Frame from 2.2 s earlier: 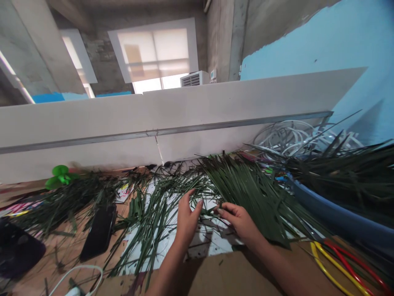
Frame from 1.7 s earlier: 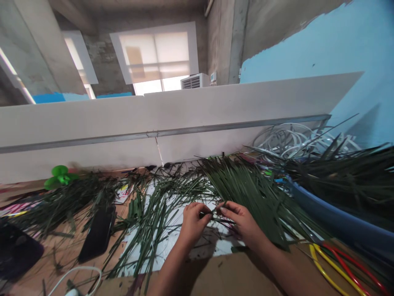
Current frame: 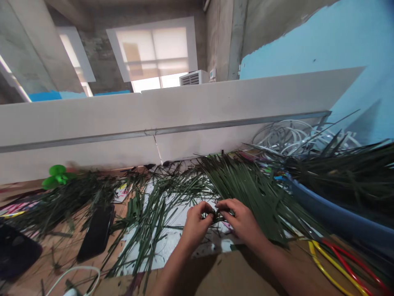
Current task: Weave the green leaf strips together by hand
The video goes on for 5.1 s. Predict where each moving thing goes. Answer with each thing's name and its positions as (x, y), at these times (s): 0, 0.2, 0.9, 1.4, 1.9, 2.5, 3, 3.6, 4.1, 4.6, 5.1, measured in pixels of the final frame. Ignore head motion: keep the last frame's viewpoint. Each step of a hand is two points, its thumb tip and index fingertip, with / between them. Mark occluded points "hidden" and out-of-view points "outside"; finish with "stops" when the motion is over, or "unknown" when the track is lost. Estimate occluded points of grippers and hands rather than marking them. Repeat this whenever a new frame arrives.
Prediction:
left hand: (211, 216)/(212, 215) (211, 217)/(213, 215) (213, 212)/(210, 212) (211, 210)/(207, 208) (212, 208)/(207, 207) (214, 208)/(210, 210) (212, 210)/(210, 210) (212, 212)/(211, 209) (214, 213)/(214, 212) (217, 215)/(218, 214) (215, 216)/(220, 213)
right hand: (224, 212)/(216, 210) (225, 212)/(217, 208) (220, 208)/(220, 211) (217, 216)/(218, 218) (218, 214)/(217, 216) (223, 210)/(218, 211) (221, 211)/(216, 210) (221, 213)/(217, 213) (223, 212)/(219, 213) (222, 210)/(219, 207) (223, 209)/(218, 208)

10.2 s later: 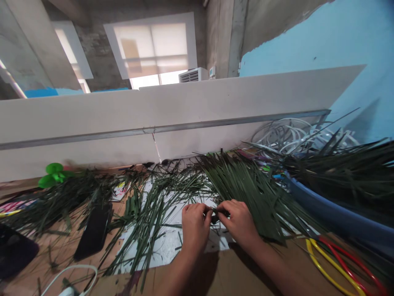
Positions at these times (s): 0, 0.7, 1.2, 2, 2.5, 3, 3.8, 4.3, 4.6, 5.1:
small woven green leaf piece: (214, 215) (221, 211) (218, 217) (216, 217) (217, 223) (217, 224) (217, 220) (215, 218) stops
left hand: (209, 211)/(211, 214) (217, 212)/(217, 215) (216, 213)/(215, 215) (211, 216)/(212, 215) (212, 212)/(212, 212) (209, 215)/(209, 215) (216, 209)/(212, 213) (217, 209)/(209, 211) (206, 205)/(203, 205) (213, 207)/(216, 206)
right hand: (221, 211)/(219, 214) (226, 205)/(224, 209) (221, 209)/(221, 215) (221, 215)/(211, 209) (216, 212)/(215, 215) (217, 213)/(215, 217) (218, 210)/(216, 210) (217, 214)/(218, 215) (225, 205)/(223, 204) (222, 202)/(219, 204)

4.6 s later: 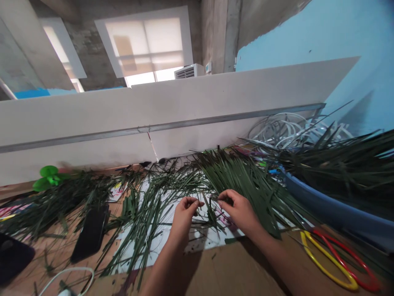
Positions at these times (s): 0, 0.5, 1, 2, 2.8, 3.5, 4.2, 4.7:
small woven green leaf piece: (211, 214) (212, 213) (214, 213) (212, 214) (208, 214) (215, 206) (212, 203) (215, 199)
left hand: (201, 203)/(198, 203) (209, 205)/(212, 204) (212, 205)/(214, 206) (212, 205)/(213, 207) (194, 193)/(194, 195) (196, 195)/(194, 202) (212, 199)/(214, 203) (218, 205)/(216, 202)
right hand: (220, 202)/(219, 201) (218, 199)/(216, 201) (214, 196)/(215, 200) (216, 202)/(212, 201) (219, 201)/(216, 202) (220, 194)/(220, 193) (219, 195)/(218, 194) (217, 192)/(217, 192)

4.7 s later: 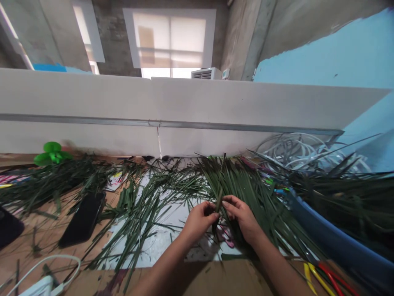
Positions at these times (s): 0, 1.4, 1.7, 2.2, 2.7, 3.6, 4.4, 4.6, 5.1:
small woven green leaf piece: (219, 209) (225, 212) (228, 212) (225, 210) (214, 217) (215, 221) (214, 216) stops
left hand: (220, 216)/(219, 212) (223, 223)/(221, 220) (222, 217)/(223, 215) (220, 206)/(223, 206) (216, 208)/(216, 212) (221, 212)/(222, 213) (214, 212)/(218, 207) (213, 213)/(217, 209) (216, 209)/(218, 215)
right hand: (223, 202)/(221, 202) (233, 199)/(235, 198) (234, 199)/(233, 196) (231, 197)/(233, 197) (220, 205)/(224, 208) (227, 203)/(222, 202) (218, 209)/(218, 212) (217, 209)/(218, 213) (220, 205)/(217, 206)

